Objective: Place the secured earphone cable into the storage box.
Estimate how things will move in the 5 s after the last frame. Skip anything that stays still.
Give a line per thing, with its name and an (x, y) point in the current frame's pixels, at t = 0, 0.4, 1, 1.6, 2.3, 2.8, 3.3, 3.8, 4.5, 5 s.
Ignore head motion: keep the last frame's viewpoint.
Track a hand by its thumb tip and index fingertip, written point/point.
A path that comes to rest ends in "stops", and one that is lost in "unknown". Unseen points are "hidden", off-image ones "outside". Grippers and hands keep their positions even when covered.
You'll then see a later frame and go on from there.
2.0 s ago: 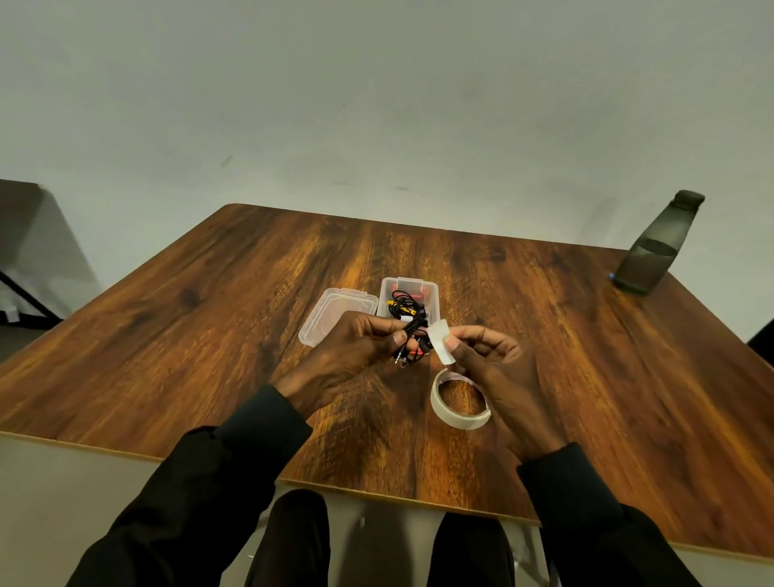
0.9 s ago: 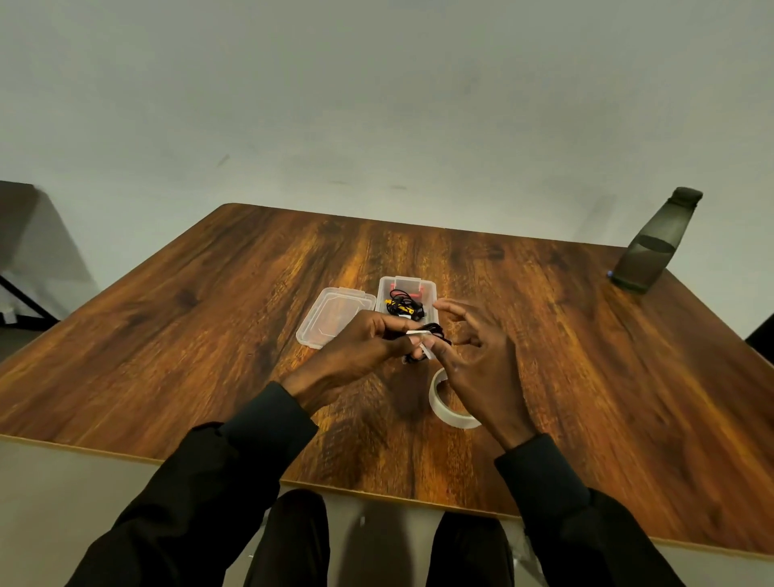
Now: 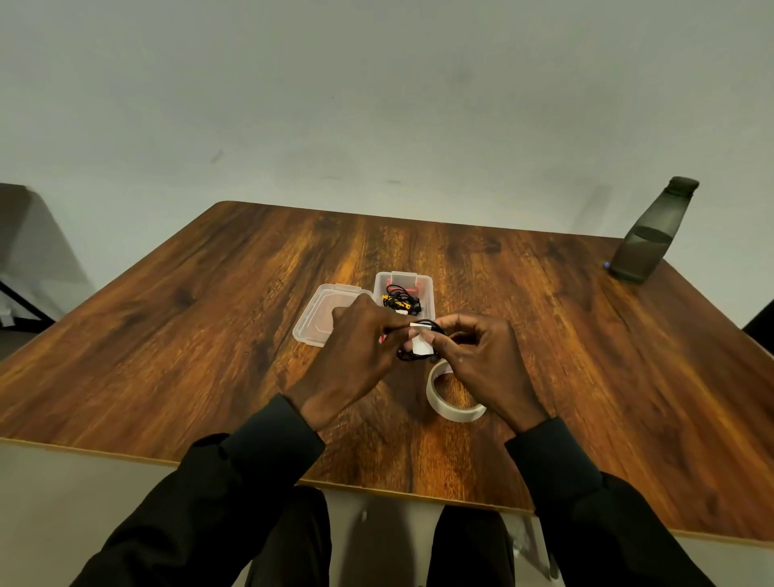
black earphone cable bundle: (421, 340) (418, 335) (415, 345) (415, 347) (416, 349) (414, 349) (417, 353) (408, 348) (410, 340) (403, 336)
piece of white tape: (422, 340) (420, 336) (410, 323) (406, 332) (411, 333) (414, 327) (410, 337) (403, 327) (404, 313) (404, 308)
left hand: (412, 328)/(426, 323) (412, 325)/(397, 307) (403, 339)/(404, 314) (411, 334)/(410, 328) (412, 337)/(411, 338) (404, 329)/(402, 334) (402, 347)/(404, 344) (394, 330)/(399, 321) (398, 315)/(400, 303) (398, 311)/(397, 302)
right hand: (427, 333)/(423, 327) (424, 325)/(421, 325) (415, 330)/(412, 327) (415, 334)/(411, 330) (415, 345)/(411, 318) (417, 338)/(417, 324) (422, 336)/(414, 323) (415, 330)/(404, 311) (416, 316)/(405, 306) (418, 309)/(410, 302)

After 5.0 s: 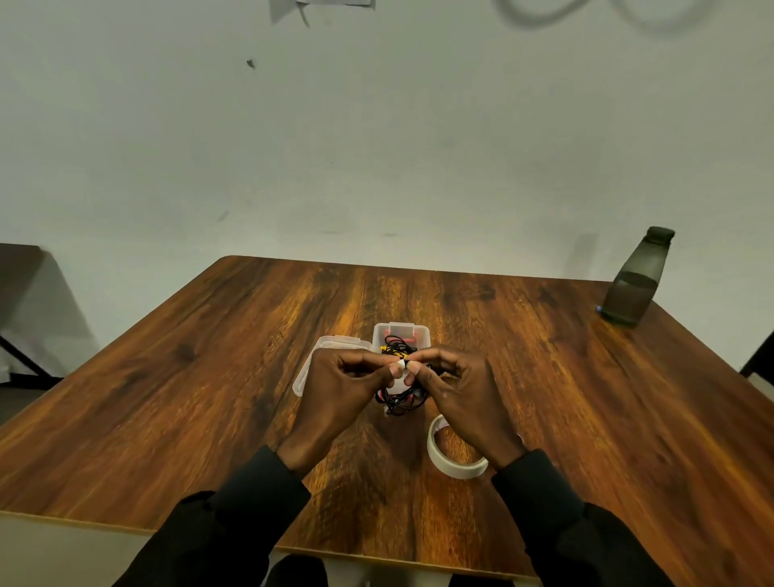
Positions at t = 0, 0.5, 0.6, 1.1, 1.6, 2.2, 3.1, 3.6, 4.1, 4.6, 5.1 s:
black earphone cable bundle: (402, 392) (397, 387) (398, 387) (397, 384) (364, 352) (359, 347) (365, 355) (365, 359) (409, 377) (415, 384) (407, 392)
piece of white tape: (402, 364) (399, 358) (399, 359) (396, 360) (352, 339) (348, 338) (353, 346) (354, 349) (408, 376) hidden hidden
clear storage box with red clips: (402, 345) (402, 345) (402, 345) (402, 345) (402, 345) (408, 380) (402, 382) (404, 384) (414, 382) stops
black and yellow cable bundle: (397, 346) (397, 346) (397, 346) (397, 346) (397, 346) (397, 346) (396, 364) (395, 368) (412, 365) stops
left hand: (395, 368)/(395, 359) (394, 360)/(394, 351) (395, 362)/(395, 349) (388, 361)/(393, 356) (347, 352)/(345, 337) (346, 352)/(340, 334) (352, 359)/(344, 341) (351, 363)/(345, 345) (398, 377)/(408, 364) (401, 396)/(423, 394) (371, 367)/(373, 353)
right hand: (415, 365)/(407, 358) (415, 366)/(408, 357) (416, 366)/(409, 357) (423, 358)/(409, 354) (434, 348)/(443, 340) (439, 384)/(441, 366) (399, 374)/(401, 343) (406, 377)/(401, 369) (450, 359)/(445, 356) (460, 372)/(453, 363) (459, 382)/(451, 371)

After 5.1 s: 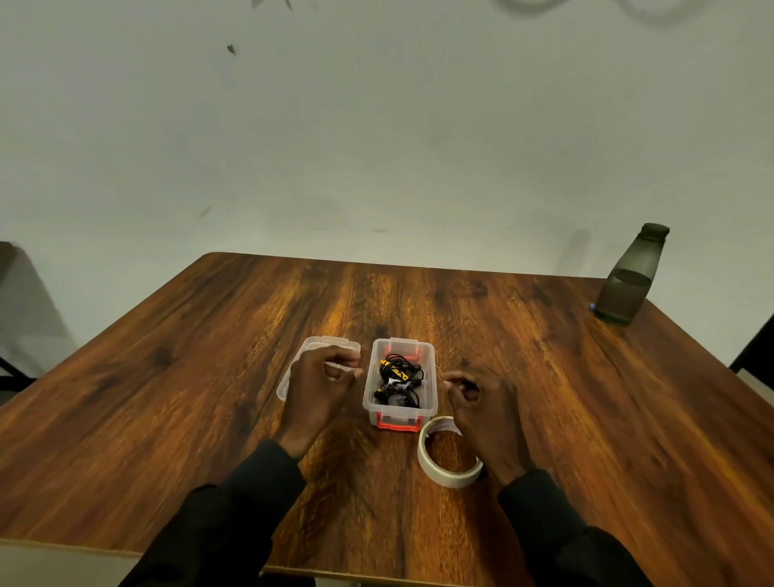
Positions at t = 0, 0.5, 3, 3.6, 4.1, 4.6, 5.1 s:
clear plastic lid: (317, 363) (317, 363) (416, 360) (411, 354) (408, 357) (400, 370) (388, 368)
left hand: (359, 369)/(360, 355) (358, 404)/(357, 386) (416, 423)/(383, 384) unknown
right hand: (450, 385)/(443, 373) (438, 397)/(433, 390) (416, 328)/(413, 339) (412, 316)/(406, 321) (418, 318)/(407, 324) (413, 333)/(409, 340) (430, 350)/(424, 344)

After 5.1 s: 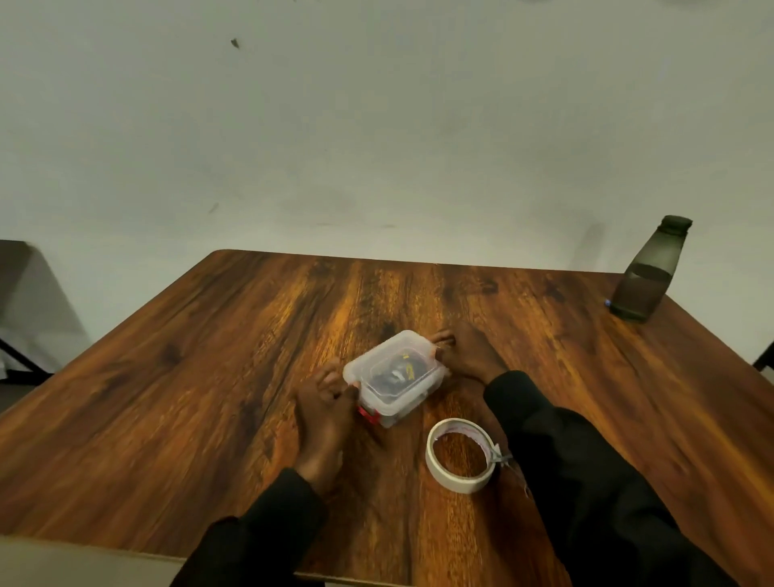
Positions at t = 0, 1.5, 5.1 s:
left hand: (354, 380)/(337, 360) (340, 367)/(346, 363) (349, 369)/(355, 369)
right hand: (438, 350)/(432, 343) (494, 457)/(497, 438) (477, 384)/(473, 376)

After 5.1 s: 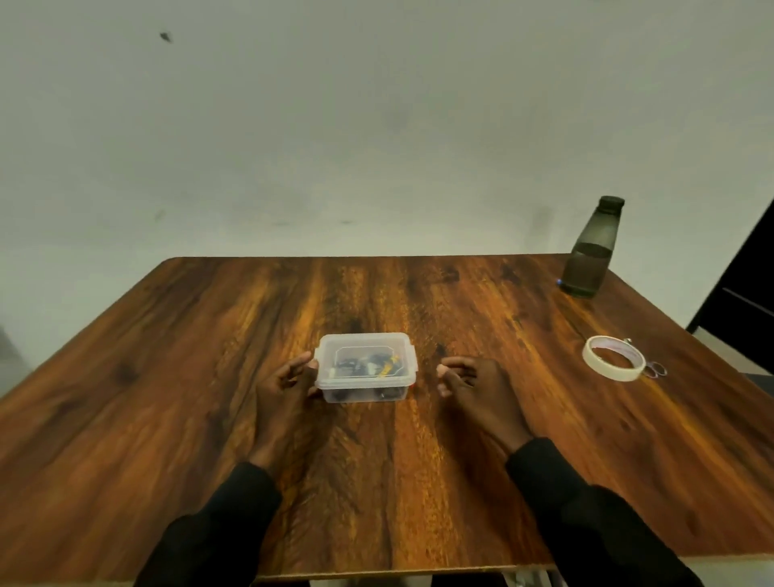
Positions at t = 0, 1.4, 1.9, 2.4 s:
clear storage box with red clips: (365, 373) (373, 353) stops
black and yellow cable bundle: (381, 364) (387, 346) stops
left hand: (317, 368)/(323, 368) (336, 344)/(333, 343) (332, 347)/(323, 353) (327, 344)/(326, 345)
right hand: (444, 370)/(440, 363) (413, 342)/(416, 340) (410, 353)/(412, 356) (406, 354)/(415, 380)

